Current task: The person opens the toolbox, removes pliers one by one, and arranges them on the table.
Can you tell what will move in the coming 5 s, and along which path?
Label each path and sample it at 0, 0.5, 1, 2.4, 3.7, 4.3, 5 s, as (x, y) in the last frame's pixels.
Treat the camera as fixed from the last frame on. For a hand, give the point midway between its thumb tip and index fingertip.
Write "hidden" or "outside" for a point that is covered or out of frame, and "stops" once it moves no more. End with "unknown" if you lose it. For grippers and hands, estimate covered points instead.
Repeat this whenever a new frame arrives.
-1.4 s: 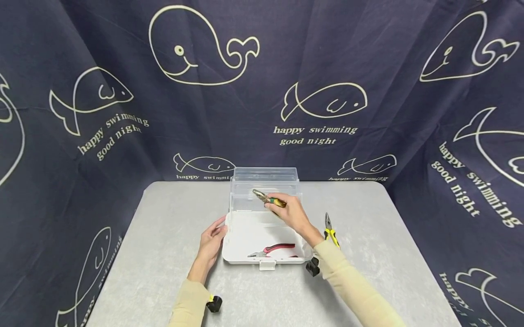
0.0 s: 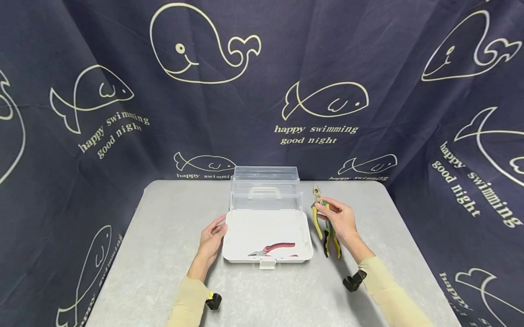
green and yellow pliers: (320, 213) (338, 218) (349, 226) (349, 236) stops
right hand: (324, 202) (342, 210) (352, 219) (356, 229) (301, 231) (281, 240) (272, 250)

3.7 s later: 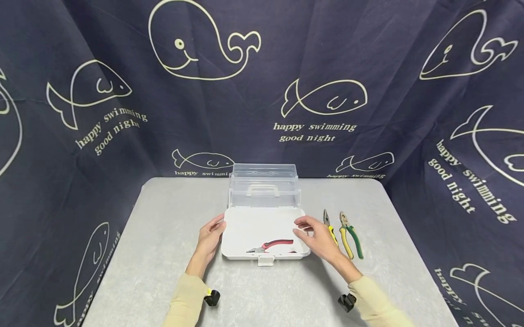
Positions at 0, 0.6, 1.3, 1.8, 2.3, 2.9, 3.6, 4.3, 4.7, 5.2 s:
red-handled pliers: (269, 247) (269, 247) (266, 248) (266, 248) (267, 247) (273, 237) (289, 225) (318, 222) (335, 222) (361, 226)
right hand: (300, 228) (280, 237) (270, 247) (268, 251) (271, 253) (273, 241) (290, 222) (322, 214) (341, 215) (366, 219)

